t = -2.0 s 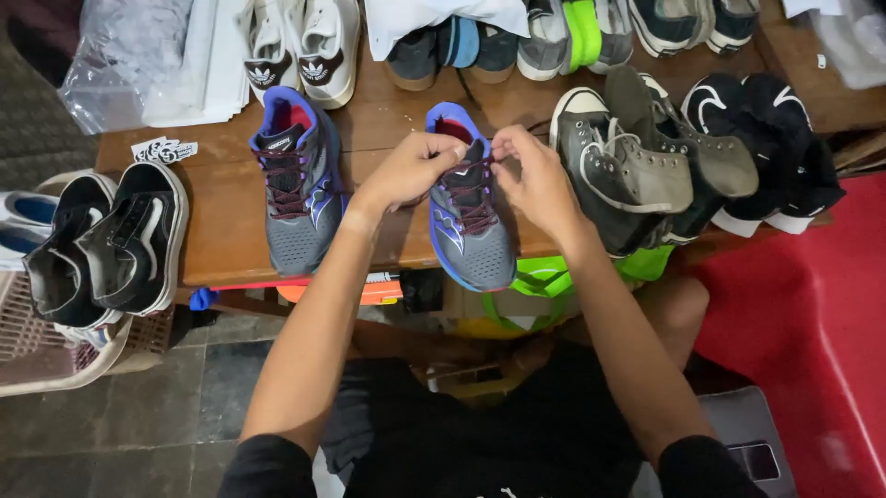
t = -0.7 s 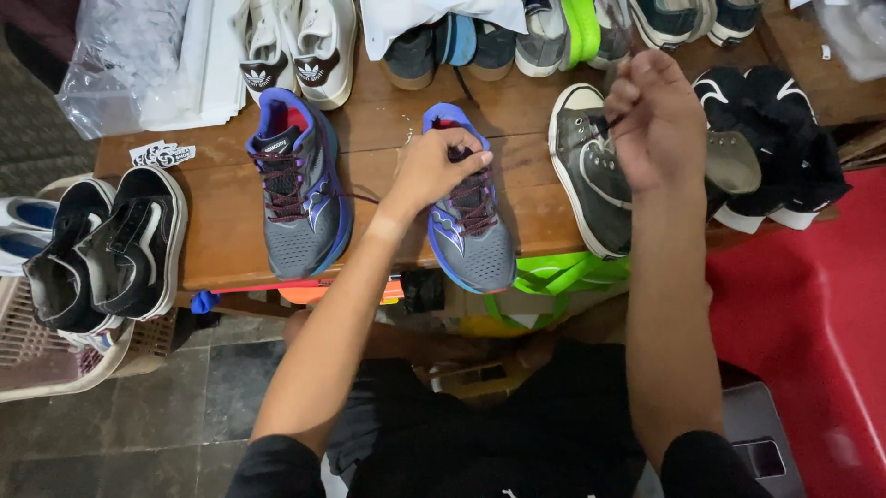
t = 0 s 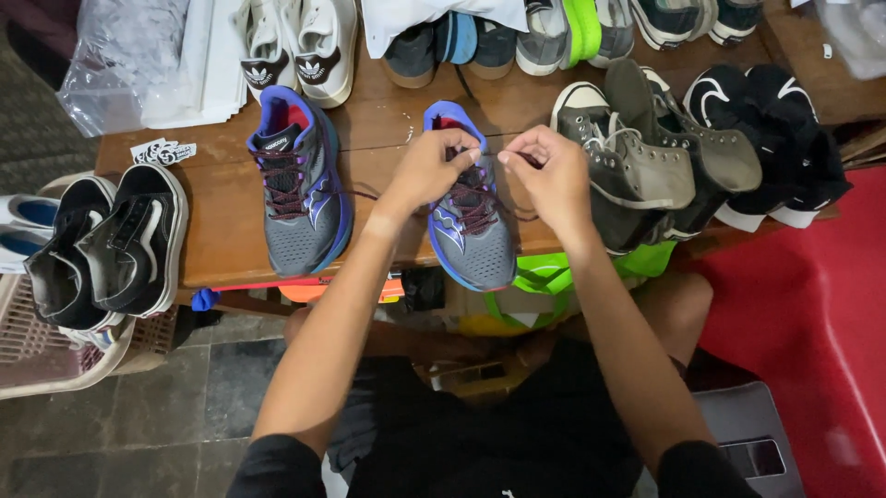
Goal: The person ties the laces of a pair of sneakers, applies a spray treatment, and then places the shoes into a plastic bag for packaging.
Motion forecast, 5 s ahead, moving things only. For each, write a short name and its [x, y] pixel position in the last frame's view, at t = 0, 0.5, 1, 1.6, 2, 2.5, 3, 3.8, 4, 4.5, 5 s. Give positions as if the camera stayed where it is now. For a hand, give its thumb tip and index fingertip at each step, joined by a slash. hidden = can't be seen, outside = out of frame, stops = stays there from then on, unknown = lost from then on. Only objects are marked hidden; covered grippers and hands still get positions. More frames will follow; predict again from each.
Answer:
left hand: [480, 154]/[487, 147] [479, 152]/[485, 148] [483, 151]/[489, 144] [490, 152]/[493, 143] [482, 149]/[488, 142] [482, 153]/[485, 149] [396, 94]/[401, 98] [425, 173]/[415, 176] [456, 204]/[454, 197] [308, 187]/[316, 205] [198, 199]/[206, 204]
right hand: [505, 156]/[507, 147] [496, 156]/[498, 151] [501, 157]/[499, 153] [507, 158]/[507, 159] [496, 156]/[501, 157] [495, 152]/[486, 132] [489, 137]/[489, 146] [496, 143]/[474, 139] [486, 167]/[475, 159] stops

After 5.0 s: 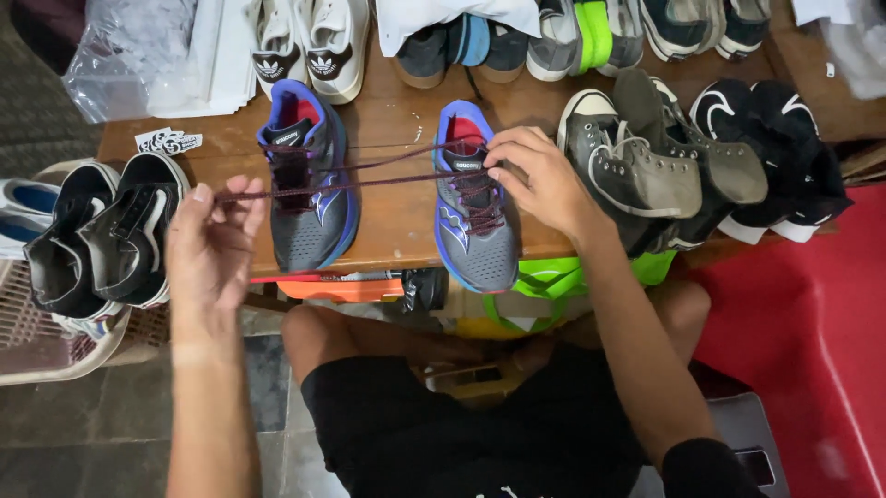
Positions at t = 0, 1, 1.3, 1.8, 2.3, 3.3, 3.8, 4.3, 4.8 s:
left hand: [207, 190]/[215, 195] [434, 174]/[434, 175] [439, 175]/[434, 178] [437, 173]/[430, 178] [442, 167]/[438, 169] [429, 165]/[450, 163] [431, 163]/[447, 159] [431, 177]/[432, 130] [447, 121]/[464, 117]
right hand: [491, 169]/[487, 166] [456, 173]/[455, 170] [456, 172]/[455, 169] [452, 176]/[447, 171] [463, 161]/[451, 163] [543, 75]/[530, 68] [482, 106]/[477, 112] [515, 138]/[504, 115] [474, 156]/[469, 133]

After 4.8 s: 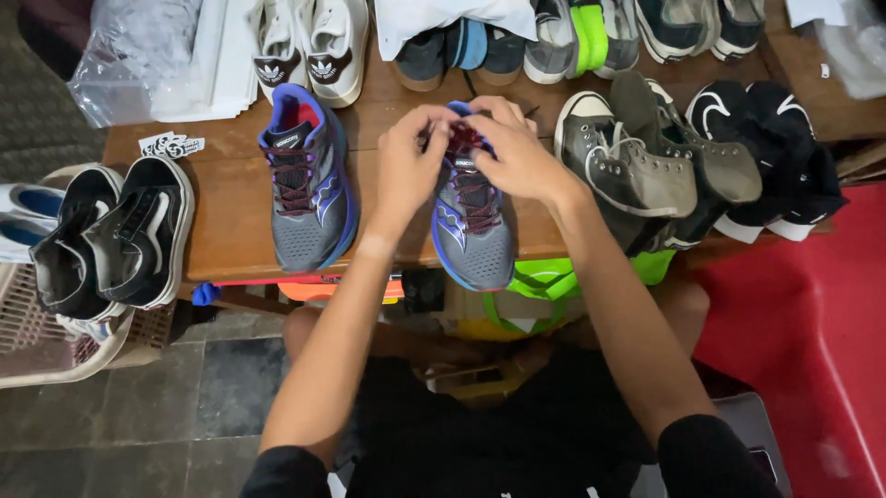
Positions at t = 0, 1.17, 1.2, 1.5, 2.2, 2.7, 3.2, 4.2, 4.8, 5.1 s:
gray and purple running shoe: [471, 202] [481, 210] [477, 209] [472, 206] [463, 208] [460, 198] [457, 198] [455, 197] [458, 197] [470, 183]
left hand: [446, 124]/[461, 119] [481, 176]/[486, 163] [479, 175]/[484, 161] [484, 155]/[486, 166] [463, 181]/[457, 181] [448, 168]/[452, 178] [453, 192]/[464, 180] [450, 204]/[468, 184] [461, 202]/[462, 183] [368, 142]/[360, 118]
right hand: [472, 157]/[467, 136] [504, 136]/[486, 148] [512, 142]/[491, 151] [521, 169]/[522, 165] [492, 199]/[469, 202] [513, 171]/[498, 159] [471, 221]/[464, 221] [475, 250]/[459, 235] [470, 274]/[461, 250] [516, 243]/[506, 228]

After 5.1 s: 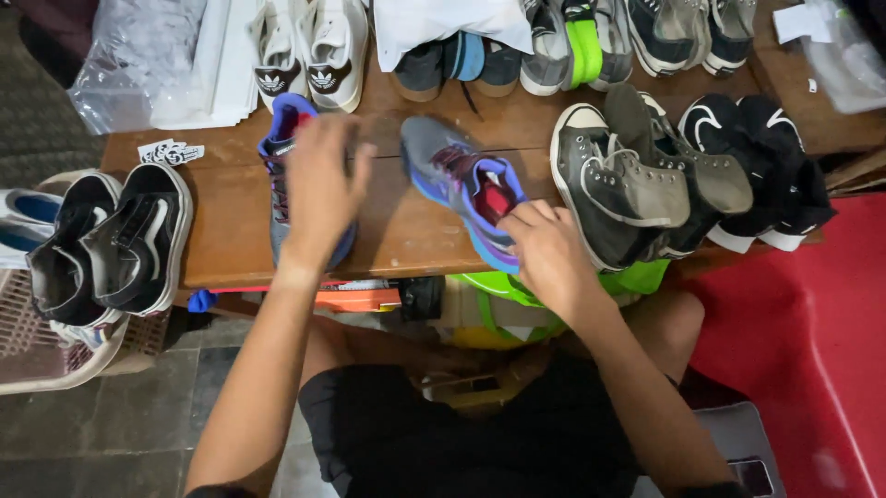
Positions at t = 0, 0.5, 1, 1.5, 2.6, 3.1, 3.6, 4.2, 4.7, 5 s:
gray and purple running shoe: [468, 191] [481, 175] [509, 175] [496, 173] [485, 180] stops
gray and purple running shoe: [302, 180] [347, 177] [398, 207] [403, 204] [421, 183] [417, 182] [420, 183] [410, 178] stops
left hand: [368, 149]/[361, 125] [366, 161]/[380, 150] [399, 247]/[403, 243] [393, 207]/[412, 173] [409, 173]/[424, 141] [380, 147]/[366, 111] [388, 147]/[384, 128] [328, 180]/[307, 153] [292, 179]/[274, 158] [274, 178]/[273, 157]
right hand: [513, 250]/[503, 235] [506, 248]/[502, 228] [520, 244]/[514, 228] [497, 245]/[520, 218] [490, 180]/[504, 145] [555, 148]/[533, 137] [518, 149]/[504, 133] [468, 110]/[470, 82] [317, 193]/[325, 177] [299, 177]/[307, 146]

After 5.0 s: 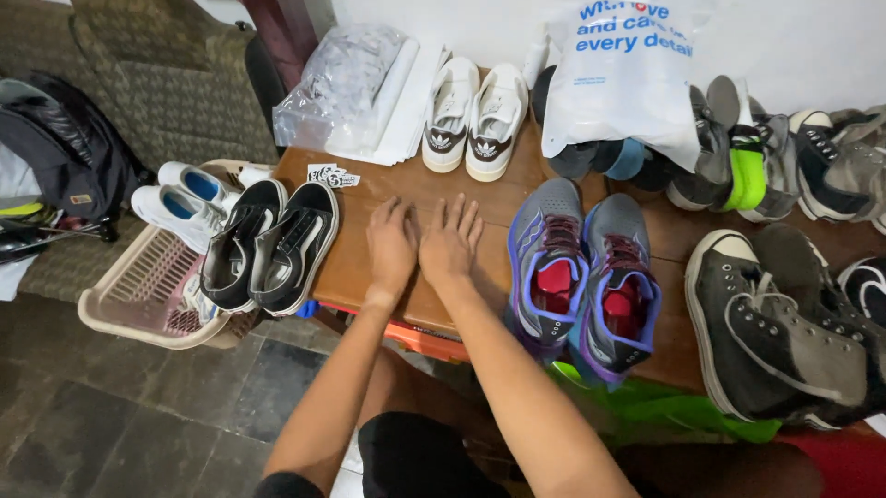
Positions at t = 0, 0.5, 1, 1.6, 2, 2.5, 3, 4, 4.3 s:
small white silica gel packets: hidden hidden hidden [324, 101] [308, 93] [339, 108] [453, 228] hidden hidden
left hand: [407, 223]/[411, 205] [321, 130]/[318, 103] [327, 113]/[332, 97] [319, 109]/[325, 102] [309, 103]/[314, 94] [336, 111]/[330, 102] [445, 225]/[442, 218] [496, 255]/[488, 233] [500, 250]/[490, 225]
right hand: [430, 229]/[443, 202] [422, 232]/[440, 203] [422, 231]/[439, 202] [420, 233]/[440, 203] [423, 234]/[442, 203] [422, 230]/[442, 201] [444, 281]/[458, 244] [517, 73]/[527, 32] [520, 72]/[527, 43]

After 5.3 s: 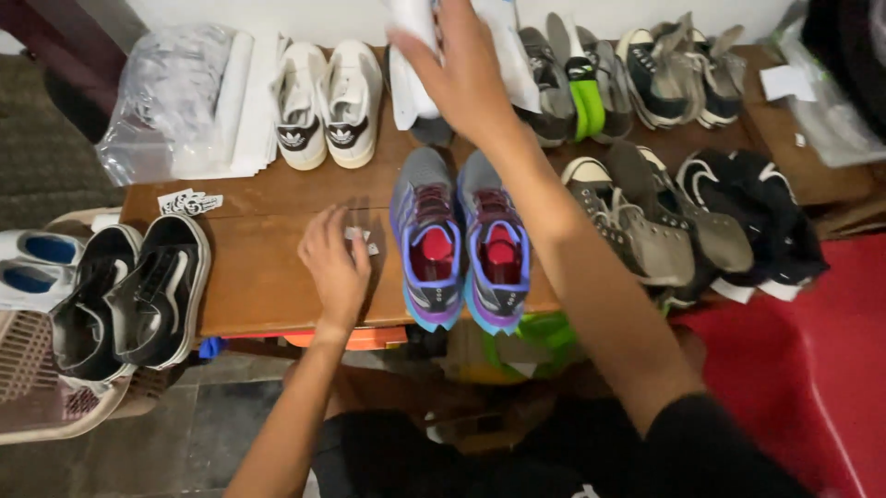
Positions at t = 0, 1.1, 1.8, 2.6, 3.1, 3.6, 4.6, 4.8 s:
small white spray bottle: [413, 21] [566, 277] [591, 308] [547, 290] [410, 238] [277, 191] [281, 203] [281, 203]
left hand: [360, 232]/[349, 209] [432, 252]/[424, 225] [404, 213]/[410, 200] [300, 216]/[306, 201] [418, 263]/[409, 219] [309, 205]/[282, 193] [291, 252]/[266, 226] [324, 251]/[334, 231]
right hand: [405, 61]/outside [541, 266]/[550, 196] [561, 315]/[567, 260] [516, 307]/[551, 229] [397, 266]/[413, 179] [449, 260]/[456, 196] [352, 270]/[352, 256] [358, 264]/[357, 252]

